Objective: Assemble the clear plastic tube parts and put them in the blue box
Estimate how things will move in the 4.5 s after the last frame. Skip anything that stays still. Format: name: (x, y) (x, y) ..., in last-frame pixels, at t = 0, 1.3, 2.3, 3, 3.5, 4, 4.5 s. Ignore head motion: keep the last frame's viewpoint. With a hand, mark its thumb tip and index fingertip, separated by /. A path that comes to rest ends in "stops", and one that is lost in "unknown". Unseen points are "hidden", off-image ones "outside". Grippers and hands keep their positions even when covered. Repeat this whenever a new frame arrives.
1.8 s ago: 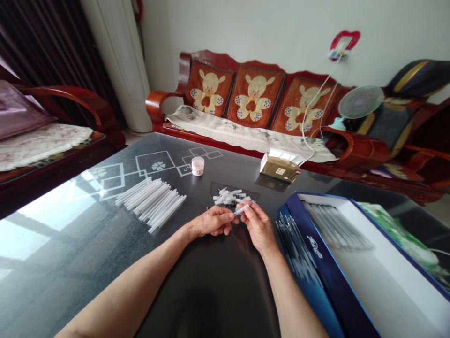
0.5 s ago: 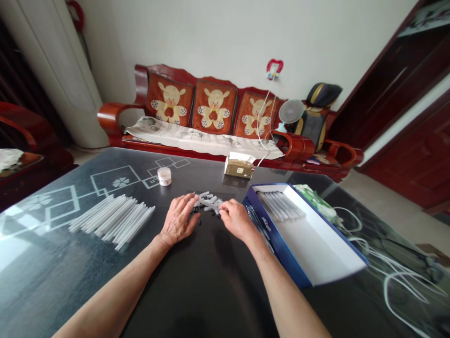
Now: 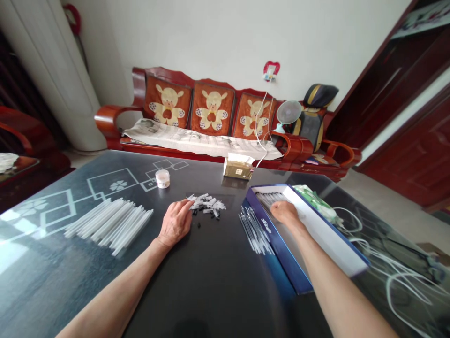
thin pen ink refill: hidden hidden hidden hidden (241, 214) (224, 201) (214, 206)
left hand: (188, 212)/(194, 202) (136, 227)/(132, 227) (191, 215)/(188, 214) (204, 217)/(206, 211) (204, 218)/(205, 212) (203, 216)/(207, 206) (202, 213)/(204, 207)
right hand: (273, 209)/(269, 210) (220, 230)/(219, 233) (220, 230)/(218, 233) (239, 221)/(239, 222) (243, 221)/(243, 223) (223, 201)/(224, 196) (217, 203)/(214, 204)

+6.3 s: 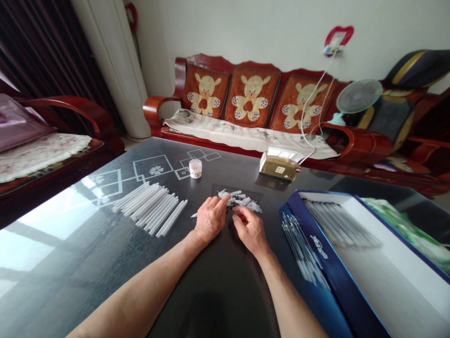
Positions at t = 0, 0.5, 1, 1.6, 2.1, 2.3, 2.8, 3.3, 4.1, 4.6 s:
left hand: (224, 205)/(230, 197) (224, 204)/(227, 199) (232, 211)/(236, 206) (233, 212)/(233, 212) (233, 212)/(234, 212) (232, 212)/(234, 211) (233, 211)/(235, 209) (232, 210)/(234, 209) (235, 213)/(237, 212) (235, 214)/(237, 214)
right hand: (235, 216)/(232, 211) (235, 218)/(232, 216) (240, 211)/(241, 206) (238, 212)/(238, 209) (237, 213)/(237, 208) (236, 213)/(236, 208) (239, 210)/(237, 205) (238, 210)/(236, 206) (242, 207)/(239, 220) (241, 208)/(237, 216)

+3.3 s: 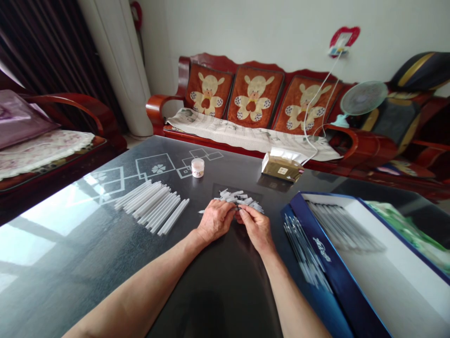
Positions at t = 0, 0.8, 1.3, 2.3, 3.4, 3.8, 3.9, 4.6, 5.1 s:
translucent plastic pen tube: (219, 210) (221, 208) (221, 208) (220, 209) (220, 209) (223, 207) (232, 197) (220, 194) (228, 204)
left hand: (234, 211)/(236, 209) (237, 214)/(239, 213) (237, 215)/(239, 214) (236, 213)/(238, 211) (237, 214)/(238, 213) (237, 213)/(240, 207) (232, 205)/(231, 206) (223, 195)/(224, 192) (233, 211)/(236, 206)
right hand: (240, 210)/(238, 206) (244, 207)/(241, 221) (243, 208)/(239, 216) (242, 209)/(240, 213) (242, 209)/(241, 221) (244, 207)/(239, 214) (254, 204)/(245, 208) (248, 211)/(243, 210) (255, 218)/(252, 214)

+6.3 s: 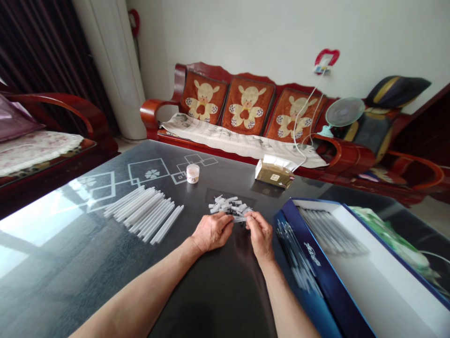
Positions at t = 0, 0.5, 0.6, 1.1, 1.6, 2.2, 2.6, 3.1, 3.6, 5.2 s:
translucent plastic pen tube: (229, 218) (230, 217) (230, 217) (230, 217) (230, 219) (234, 220) (243, 226) (331, 230) hidden hidden
left hand: (231, 224)/(234, 221) (232, 221)/(232, 224) (232, 220)/(230, 225) (230, 221)/(227, 224) (228, 223)/(226, 226) (230, 222)/(230, 218) (224, 228)/(229, 213) (214, 218)/(216, 206) (202, 213)/(204, 205) unknown
right hand: (250, 216)/(245, 217) (246, 214)/(242, 210) (245, 213)/(241, 211) (242, 213)/(239, 213) (241, 214)/(239, 215) (240, 217)/(237, 221) (261, 231)/(253, 231) (348, 238)/(337, 239) (330, 221)/(325, 222) (248, 210)/(247, 202)

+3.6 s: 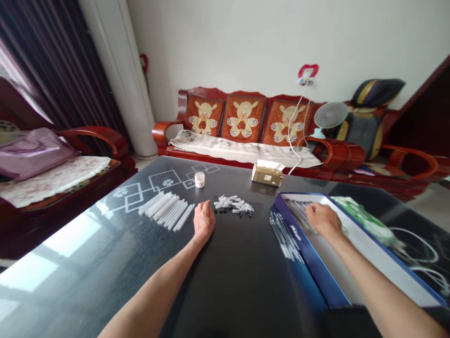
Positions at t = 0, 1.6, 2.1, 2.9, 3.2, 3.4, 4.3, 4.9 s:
translucent plastic pen tube: hidden hidden hidden (210, 194) (208, 195) (209, 196) (225, 221) (215, 209)
thin pen ink refill: hidden hidden hidden hidden hidden hidden (268, 218) (244, 204)
right hand: (308, 207)/(307, 209) (245, 204)/(245, 199) (234, 205)/(231, 201) (258, 202)/(252, 202) (260, 203)/(253, 203) (259, 203)/(253, 203) (273, 224)/(270, 225) (241, 205)/(241, 199)

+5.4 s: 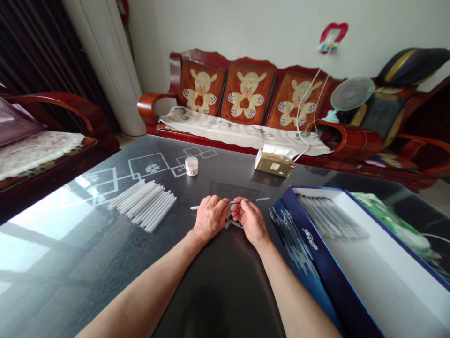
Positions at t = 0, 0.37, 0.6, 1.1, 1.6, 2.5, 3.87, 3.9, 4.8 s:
thin pen ink refill: (250, 201) (247, 202) (236, 203) (235, 201) hidden hidden hidden hidden hidden
left hand: (228, 206)/(229, 201) (230, 208)/(233, 201) (228, 205)/(228, 205) (227, 206)/(232, 198) (220, 201)/(226, 193) (222, 204)/(228, 197) (225, 206)/(229, 199) stops
right hand: (243, 200)/(236, 200) (235, 204)/(229, 198) (246, 199)/(241, 194) (243, 198)/(243, 199) (247, 205)/(242, 202) (243, 224)/(239, 225) (232, 203)/(233, 199) (231, 203)/(232, 199) (233, 204)/(232, 205)

